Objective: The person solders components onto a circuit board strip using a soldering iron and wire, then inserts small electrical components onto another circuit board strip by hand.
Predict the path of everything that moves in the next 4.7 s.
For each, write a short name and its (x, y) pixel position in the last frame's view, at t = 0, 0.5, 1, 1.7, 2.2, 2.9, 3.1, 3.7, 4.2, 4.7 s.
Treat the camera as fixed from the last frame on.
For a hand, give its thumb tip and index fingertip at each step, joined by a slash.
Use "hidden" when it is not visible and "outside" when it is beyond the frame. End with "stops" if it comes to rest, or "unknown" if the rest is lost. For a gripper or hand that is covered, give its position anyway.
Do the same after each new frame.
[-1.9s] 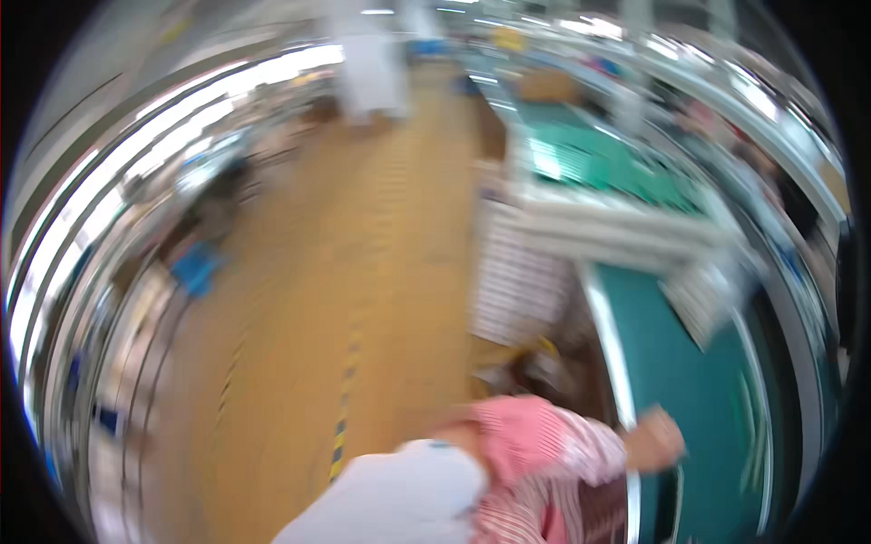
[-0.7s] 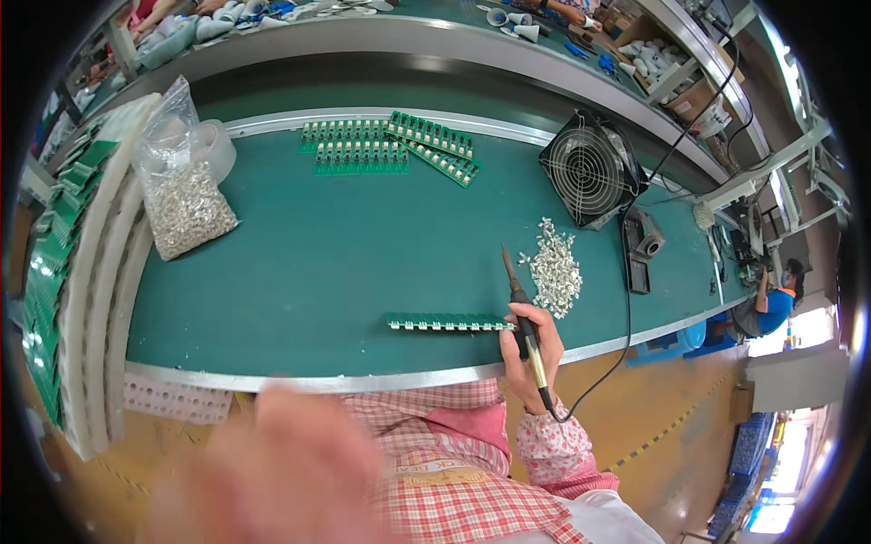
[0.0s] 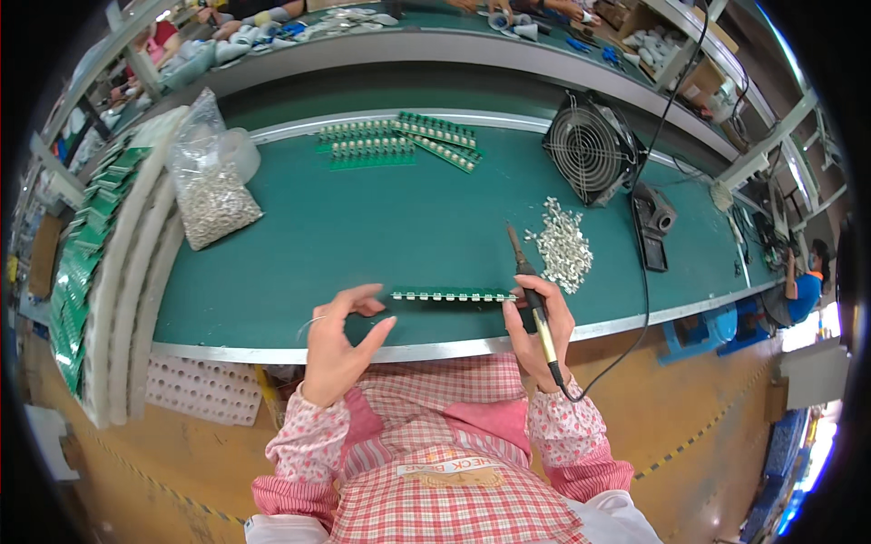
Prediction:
soldering iron: (535, 302) (522, 333) (533, 340) (488, 360) (621, 265) (474, 305) (457, 331) (518, 380) (584, 358) (578, 359)
green circuit board strip: (453, 294) (448, 318) stops
thin solder wire: (312, 322) (325, 345) (336, 370) (407, 380) (418, 411) (325, 381) (414, 371) (450, 405) (423, 357) (430, 356)
left hand: (386, 326)/(375, 292) (375, 345)/(391, 329) (383, 359)/(389, 345) (457, 389)/(450, 378) (275, 470)/(289, 477) (300, 415)/(241, 400) (419, 375)/(432, 342) (478, 413)/(460, 411) (468, 354)/(458, 358) (472, 356)/(463, 359)
right hand: (508, 303)/(521, 278) (503, 345)/(511, 319) (505, 353)/(519, 324) (470, 398)/(473, 378) (611, 277)/(604, 284) (466, 324)/(460, 325) (445, 360)/(441, 353) (500, 414)/(502, 401) (583, 356)/(586, 349) (576, 351)/(576, 351)

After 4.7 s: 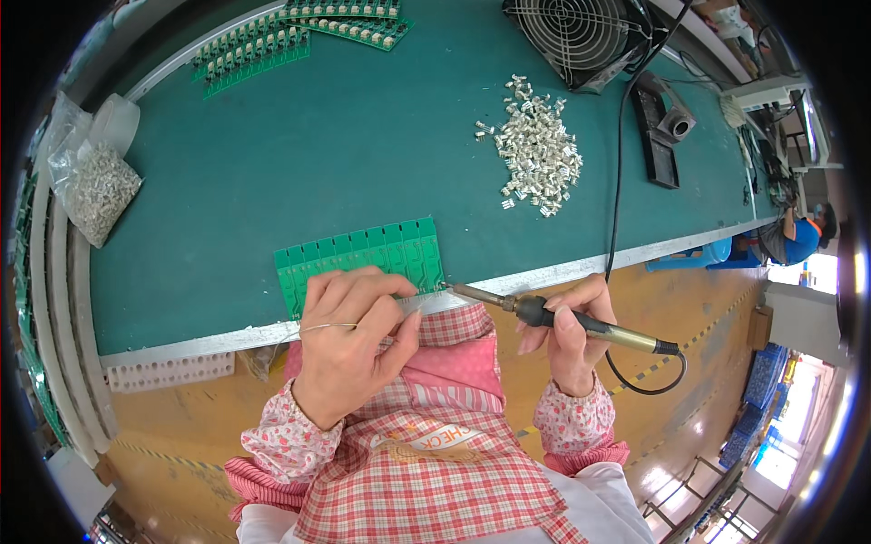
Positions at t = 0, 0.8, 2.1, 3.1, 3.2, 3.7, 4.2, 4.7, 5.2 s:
soldering iron: (558, 318) (576, 304) (569, 317) (560, 316) (568, 313) (727, 225) (658, 272) (545, 310) (533, 309)
thin solder wire: (347, 325) (346, 322) (355, 321) (337, 320) (337, 320) (324, 321) (324, 332) (320, 330) (329, 327)
left hand: (408, 314)/(391, 326) (407, 313)/(392, 322) (416, 315)/(402, 317) (395, 316)/(379, 331) (395, 317)/(380, 329) (388, 321)/(373, 333) (387, 325)/(368, 334) (378, 326)/(360, 334) (388, 322)/(370, 329)
right hand: (556, 308)/(557, 304) (575, 302)/(579, 297) (567, 312)/(572, 302) (553, 306)/(562, 301) (565, 303)/(573, 298) (722, 203)/(725, 194) (646, 253)/(652, 247) (540, 306)/(541, 294) (531, 305)/(533, 294)

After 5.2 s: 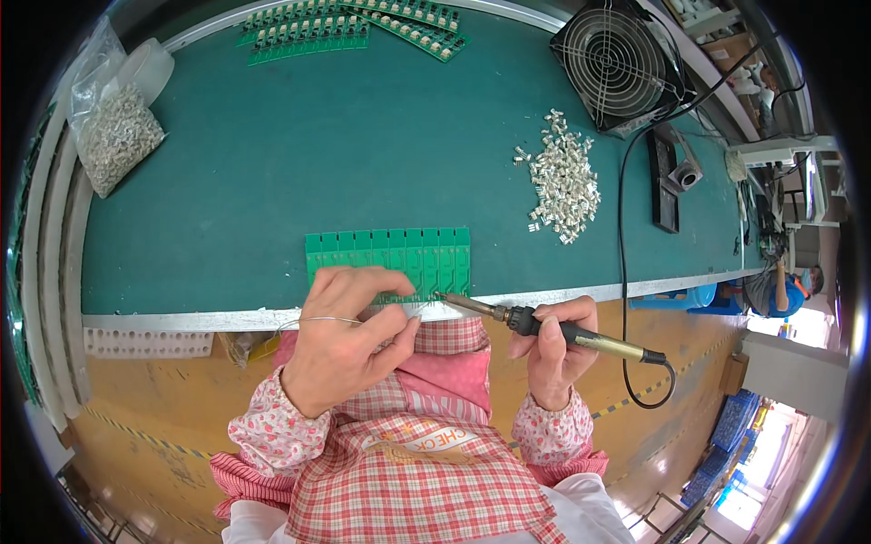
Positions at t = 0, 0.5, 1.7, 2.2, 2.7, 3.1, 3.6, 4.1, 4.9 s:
soldering iron: (544, 326) (540, 337) (528, 342) (521, 351) (525, 346) (513, 346) (510, 350) (512, 346) (497, 346)
thin solder wire: (347, 320) (351, 321) (338, 317) (341, 318) (316, 322) (329, 319) (320, 315) (306, 318) (292, 332)
left hand: (406, 322)/(390, 327) (406, 323)/(397, 324) (393, 323)/(378, 327) (394, 322)/(386, 322) (375, 324)/(366, 324) (381, 326)/(371, 324) (377, 319)/(370, 320) (362, 322)/(349, 325) (344, 331)/(329, 336)
right hand: (544, 321)/(545, 313) (533, 334)/(541, 324) (517, 340)/(528, 326) (508, 347)/(523, 336) (514, 344)/(529, 332) (501, 344)/(515, 331) (493, 347)/(509, 335) (498, 341)/(512, 329) (485, 347)/(499, 328)

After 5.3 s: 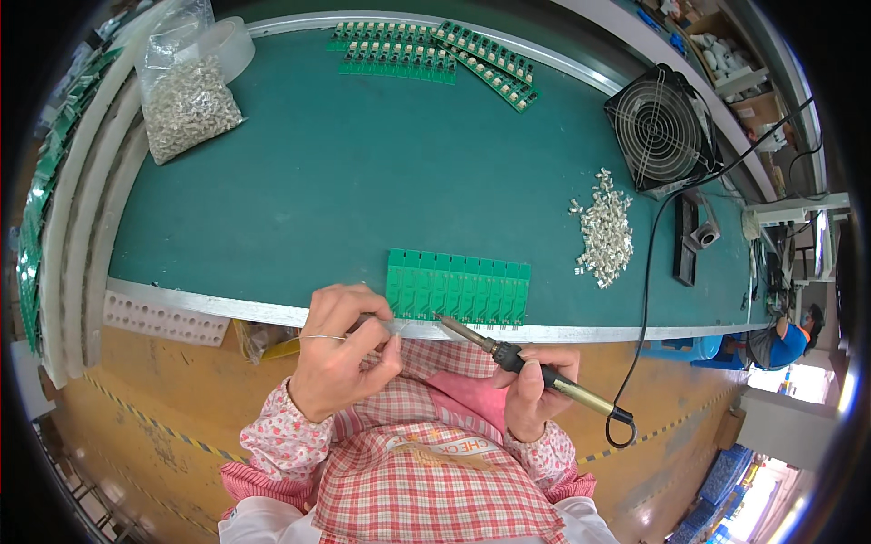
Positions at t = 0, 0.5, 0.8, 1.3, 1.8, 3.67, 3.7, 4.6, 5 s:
soldering iron: (531, 367) (521, 370) (520, 377) (517, 370) (509, 369) (522, 348) (522, 354) (501, 380) (500, 381)
thin solder wire: (335, 337) (357, 331) (357, 330) (338, 325) (346, 325) (316, 335) (315, 338) (323, 341) (325, 344)
left hand: (390, 340)/(378, 344) (405, 333)/(399, 331) (404, 333)/(397, 331) (388, 334)/(378, 333) (398, 333)/(385, 333) (379, 337)/(367, 341) (378, 335)/(366, 340) (384, 335)/(371, 343) (386, 336)/(373, 344)
right hand: (519, 367)/(530, 353) (510, 368)/(520, 356) (502, 374)/(516, 362) (505, 366)/(516, 354) (498, 365)/(510, 353) (507, 350)/(513, 339) (512, 354)/(516, 342) (490, 377)/(497, 367) (491, 380)/(498, 370)

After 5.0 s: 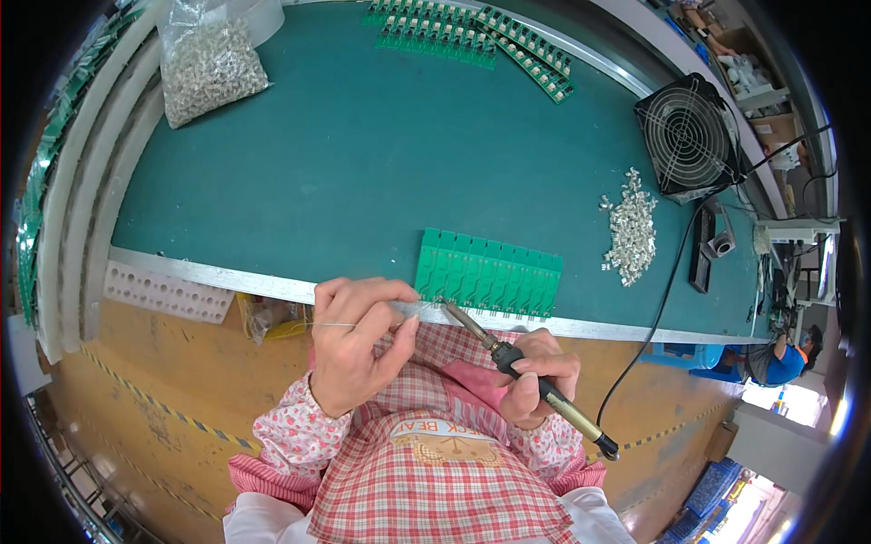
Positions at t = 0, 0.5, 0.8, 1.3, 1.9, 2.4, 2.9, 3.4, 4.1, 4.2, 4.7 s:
soldering iron: (525, 373) (530, 367) (522, 364) (517, 370) (568, 353) (619, 299) (614, 298) (611, 304) (733, 306) (731, 286) (732, 278)
green circuit board strip: (489, 273) (489, 273) (489, 273) (489, 273) (489, 273) (492, 273) (206, 144) stops
green circuit board strip: (525, 41) (525, 41) (525, 41) (525, 41) (525, 41) (525, 41) (525, 41) (525, 41) (505, 43) (503, 42) (465, 66)
thin solder wire: (344, 325) (345, 326) (344, 327) (349, 326) (325, 299) (338, 213) (126, 221) hidden hidden hidden (347, 62)
left hand: (410, 321)/(396, 328) (404, 323)/(392, 332) (405, 320)/(391, 330) (404, 318)/(392, 331) (393, 300)/(381, 313) (444, 238)/(437, 223) (185, 139)/(176, 137) (320, 60)/(313, 60) (499, 64)/(491, 25) (500, 66)/(494, 24) (469, 84)/(458, 59)
right hand: (517, 371)/(525, 361) (525, 366)/(533, 355) (515, 363)/(522, 352) (509, 366)/(515, 356) (559, 344)/(564, 332) (607, 281)/(611, 271) (599, 279)/(600, 269) (588, 287)/(592, 278) (733, 284)/(726, 281) (726, 261)/(720, 256) (652, 239)/(658, 227)

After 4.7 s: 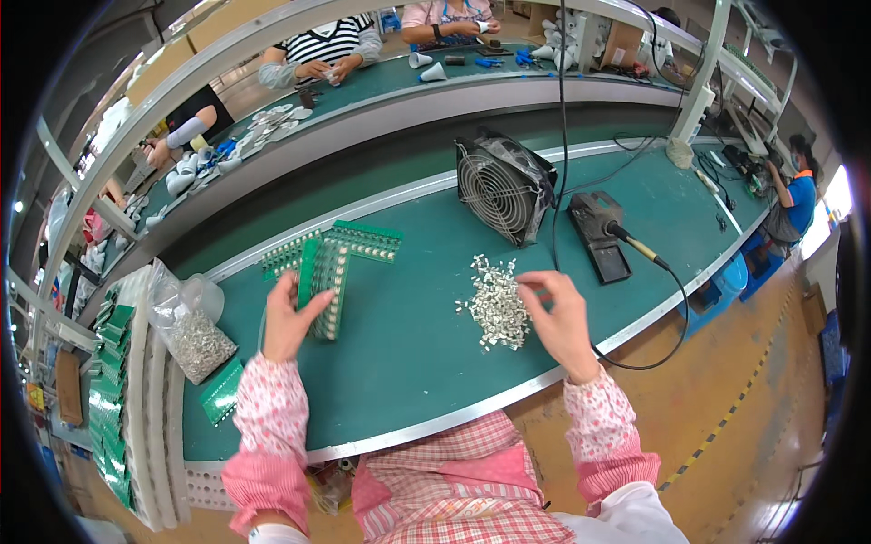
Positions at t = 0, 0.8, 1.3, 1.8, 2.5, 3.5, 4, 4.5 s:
green circuit board strip: (321, 286) (323, 313) (342, 358) (339, 358) (343, 372) (334, 363) (335, 361) (364, 358)
thin solder wire: (261, 326) (282, 363) (286, 378) (286, 362) (293, 364) (314, 312) (310, 310) (303, 374)
small metal connector component: hidden hidden (369, 297) (364, 310) (350, 329) (342, 326) (339, 331) (345, 317)
left hand: (330, 296)/(316, 283) (332, 323)/(323, 303) (346, 340)/(338, 320) (347, 333)/(328, 320) (356, 347)/(348, 332) (344, 340)/(333, 330) (346, 340)/(328, 334) (371, 350)/(366, 341)
right hand: (525, 292)/(525, 279) (468, 287)/(473, 286) (368, 303)/(365, 294) (369, 309)/(368, 302) (358, 328)/(360, 310) (351, 324)/(353, 322) (352, 334)/(354, 331) (453, 309)/(453, 286)

